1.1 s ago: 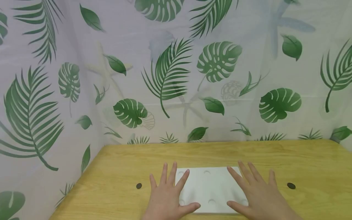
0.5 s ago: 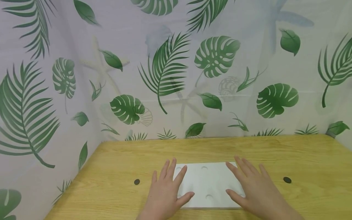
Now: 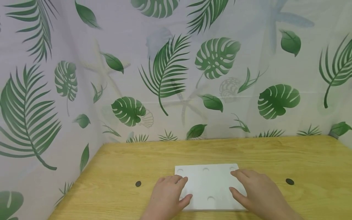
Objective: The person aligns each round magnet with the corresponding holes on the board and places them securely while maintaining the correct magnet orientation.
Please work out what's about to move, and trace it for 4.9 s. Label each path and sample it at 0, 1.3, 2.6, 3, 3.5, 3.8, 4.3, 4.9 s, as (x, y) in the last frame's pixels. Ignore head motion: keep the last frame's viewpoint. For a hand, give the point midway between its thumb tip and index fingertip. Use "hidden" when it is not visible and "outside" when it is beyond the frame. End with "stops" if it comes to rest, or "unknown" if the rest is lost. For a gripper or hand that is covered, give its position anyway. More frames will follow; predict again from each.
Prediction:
left hand: (193, 180) (189, 197) (186, 198) stops
right hand: (231, 175) (232, 177) (247, 172) (247, 178) (248, 185) (249, 186) (251, 192) (254, 197)

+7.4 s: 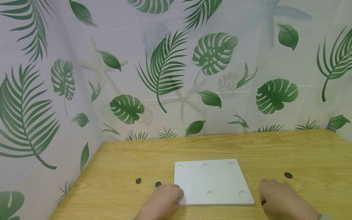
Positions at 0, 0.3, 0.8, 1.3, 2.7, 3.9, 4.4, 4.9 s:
round black magnet: (264, 202) (264, 202) (262, 194) (243, 186) (242, 191) stops
right hand: (264, 195) (264, 195) (264, 190) (246, 183) (243, 188) stops

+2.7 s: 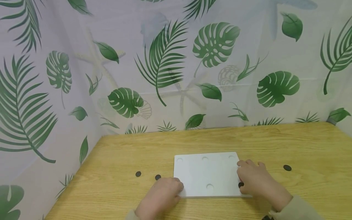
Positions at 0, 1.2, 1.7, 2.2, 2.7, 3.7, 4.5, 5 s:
right hand: (243, 181) (243, 181) (244, 181) (244, 179) (248, 175) (257, 168) (259, 169) (260, 170)

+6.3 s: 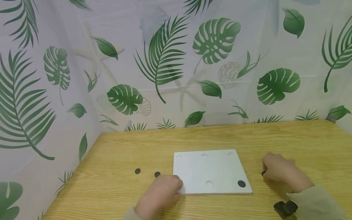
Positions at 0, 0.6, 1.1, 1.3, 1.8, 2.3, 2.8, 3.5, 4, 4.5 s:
round black magnet: (263, 173) (262, 172) (257, 170) (252, 170) (235, 165) (222, 168) (210, 174) (208, 179) (209, 182) (209, 183)
right hand: (264, 167) (263, 167) (258, 167) (253, 167) (237, 163) (226, 165) (214, 170) (212, 175) (212, 178) (212, 179)

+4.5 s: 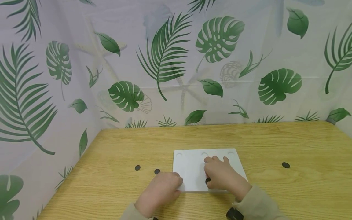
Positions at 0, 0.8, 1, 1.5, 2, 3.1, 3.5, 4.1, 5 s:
right hand: (212, 177) (212, 178) (213, 177) (213, 177) (214, 176) (223, 169) (241, 164) (262, 160) (278, 160)

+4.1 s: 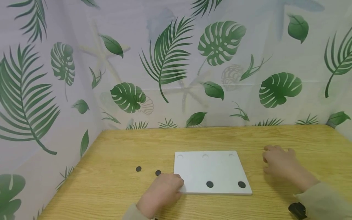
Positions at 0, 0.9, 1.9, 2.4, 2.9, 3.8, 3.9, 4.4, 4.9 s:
round black magnet: hidden hidden (283, 168) (278, 165) (261, 152) (231, 151) (231, 152) (230, 156) (230, 156)
right hand: (263, 162) (279, 163) (283, 163) (278, 160) (262, 149) (234, 149) (233, 149) (233, 152) (232, 152)

